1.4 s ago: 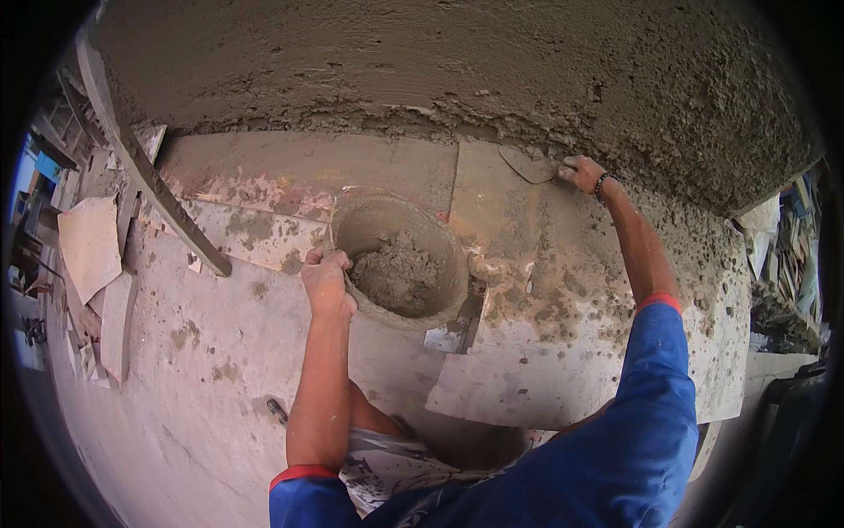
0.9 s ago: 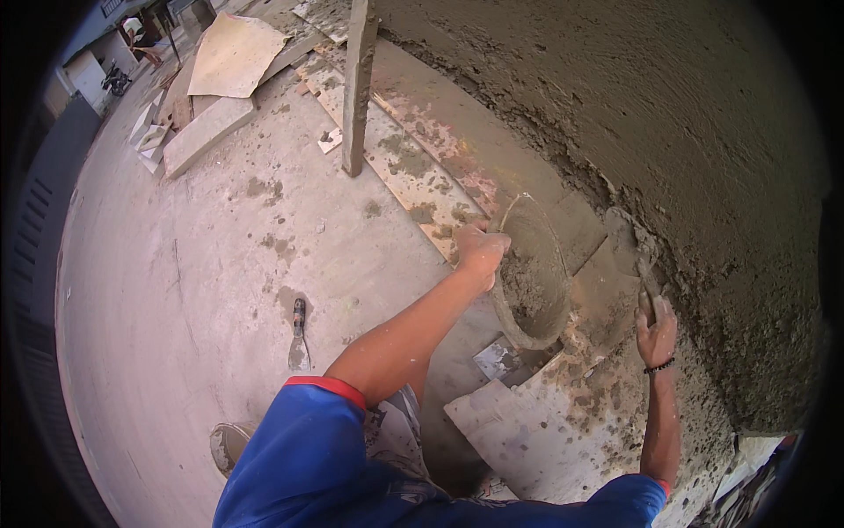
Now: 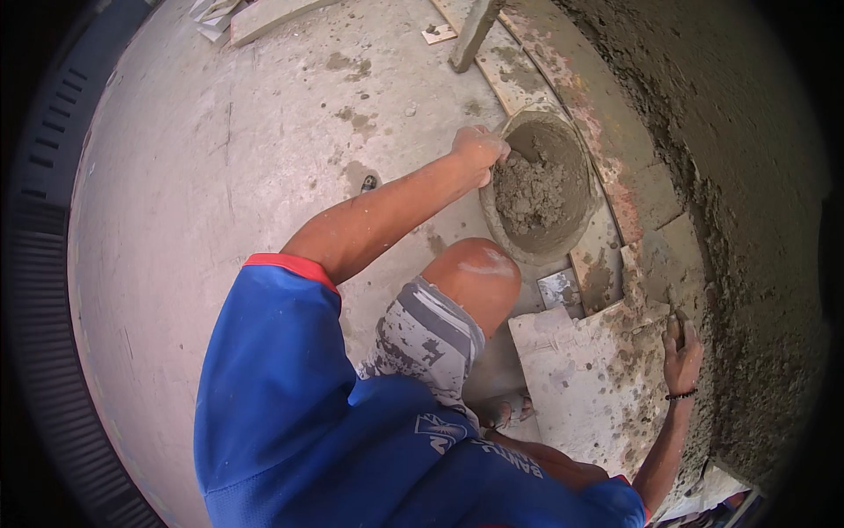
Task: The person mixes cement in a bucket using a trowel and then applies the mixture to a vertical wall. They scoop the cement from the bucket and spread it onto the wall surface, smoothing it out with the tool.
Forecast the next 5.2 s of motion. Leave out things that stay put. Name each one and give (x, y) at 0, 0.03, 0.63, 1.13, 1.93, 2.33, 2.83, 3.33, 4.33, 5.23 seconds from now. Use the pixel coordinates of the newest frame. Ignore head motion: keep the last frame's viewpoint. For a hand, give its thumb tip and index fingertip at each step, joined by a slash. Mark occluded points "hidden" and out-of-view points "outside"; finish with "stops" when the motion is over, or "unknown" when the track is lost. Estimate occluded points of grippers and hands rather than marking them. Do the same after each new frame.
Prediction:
dark cement mixing bucket: (538, 187) (521, 179) (390, 178) (396, 187) stops
metal trowel: (673, 301) (670, 292) (577, 209) (564, 210) (565, 223) (582, 236) (582, 245) (560, 233) (522, 235) (403, 188)
white water bucket: (255, 328) (255, 328) (255, 328) (271, 330) (291, 286) (321, 225) (323, 220) (305, 228) (314, 218) (271, 266)
left hand: (505, 153)/(496, 145) (488, 148)/(478, 141) (357, 194)/(353, 194) (236, 334)/(223, 323) (241, 297)/(249, 272) (263, 204)/(271, 189) (262, 184)/(270, 187) (250, 216)/(260, 201) (275, 185)/(280, 184) (251, 301)/(250, 290)
right hand: (671, 336)/(681, 314) (670, 333)/(679, 311) (613, 265)/(614, 241) (593, 258)/(590, 235) (593, 267)/(597, 247) (606, 276)/(611, 255) (606, 286)/(612, 265) (581, 261)/(586, 248) (550, 267)/(558, 259) (431, 203)/(432, 204)

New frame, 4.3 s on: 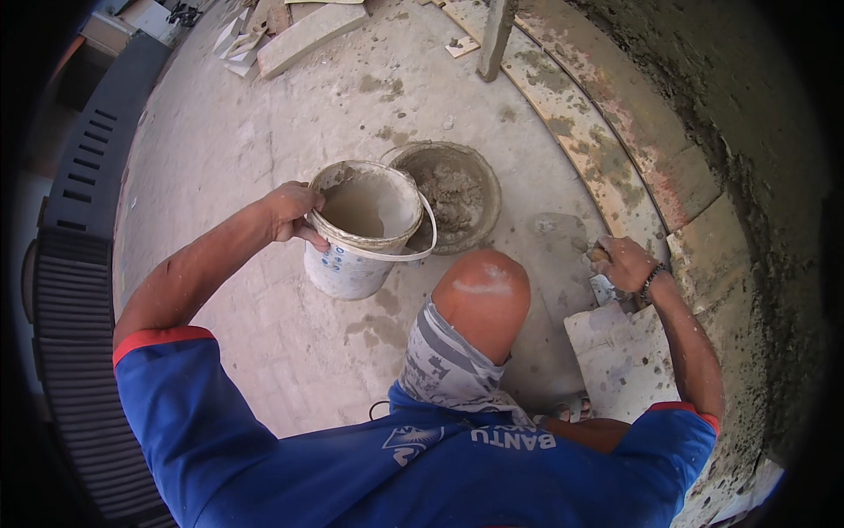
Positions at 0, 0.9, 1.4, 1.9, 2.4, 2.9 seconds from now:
metal trowel: (567, 234) (450, 199) (448, 209) (452, 192) (461, 207) (469, 184)
white water bucket: (361, 227) (327, 280) (314, 257) stops
left hand: (325, 204)/(330, 203) (309, 315)/(308, 305) (383, 237)/(354, 231) (409, 230)/(397, 211) (417, 219)/(403, 197) (414, 220)/(402, 196)
right hand: (597, 263)/(604, 255) (478, 211)/(479, 212) (476, 222)/(478, 222) (474, 210)/(477, 209) (481, 228)/(485, 227) (487, 188)/(491, 189)

